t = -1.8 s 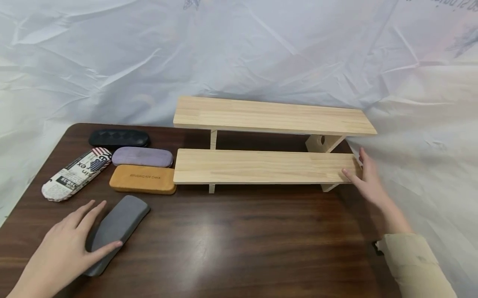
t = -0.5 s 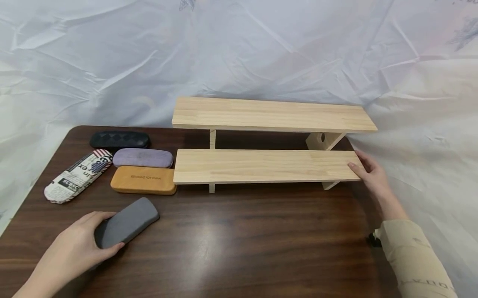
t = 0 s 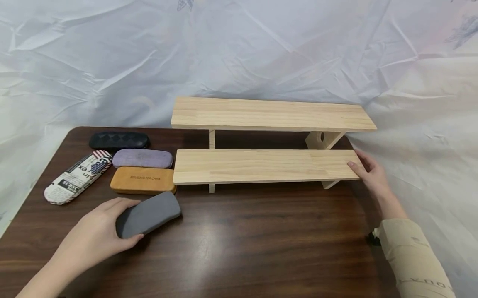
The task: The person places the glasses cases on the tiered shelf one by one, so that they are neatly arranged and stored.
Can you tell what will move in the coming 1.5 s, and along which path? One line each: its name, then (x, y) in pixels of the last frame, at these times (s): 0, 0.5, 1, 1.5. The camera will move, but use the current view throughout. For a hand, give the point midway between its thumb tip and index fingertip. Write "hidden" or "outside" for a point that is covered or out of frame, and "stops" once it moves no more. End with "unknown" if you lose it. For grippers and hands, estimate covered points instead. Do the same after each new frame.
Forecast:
gray glasses case: (147, 215) (182, 189) (211, 162) (235, 133)
left hand: (141, 222) (174, 192) (204, 163) (228, 131)

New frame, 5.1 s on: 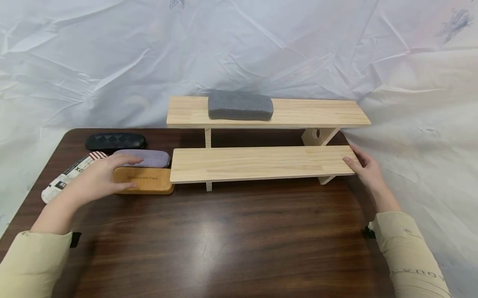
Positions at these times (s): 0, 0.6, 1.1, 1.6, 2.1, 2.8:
orange glasses case: (141, 181) (141, 181) (141, 181) (142, 182) (136, 186) (130, 170)
left hand: (138, 174) (136, 180) (136, 183) (136, 184) (127, 188) (120, 174)

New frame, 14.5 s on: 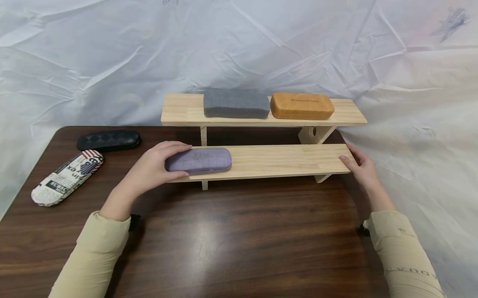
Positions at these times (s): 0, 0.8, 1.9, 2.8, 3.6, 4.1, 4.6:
newspaper and flag print glasses case: (67, 178) (67, 178) (68, 176) (71, 176) (76, 177) (92, 169) (132, 164)
left hand: (188, 162) (141, 169) (73, 174) (68, 174) (71, 177) (88, 171) (125, 168)

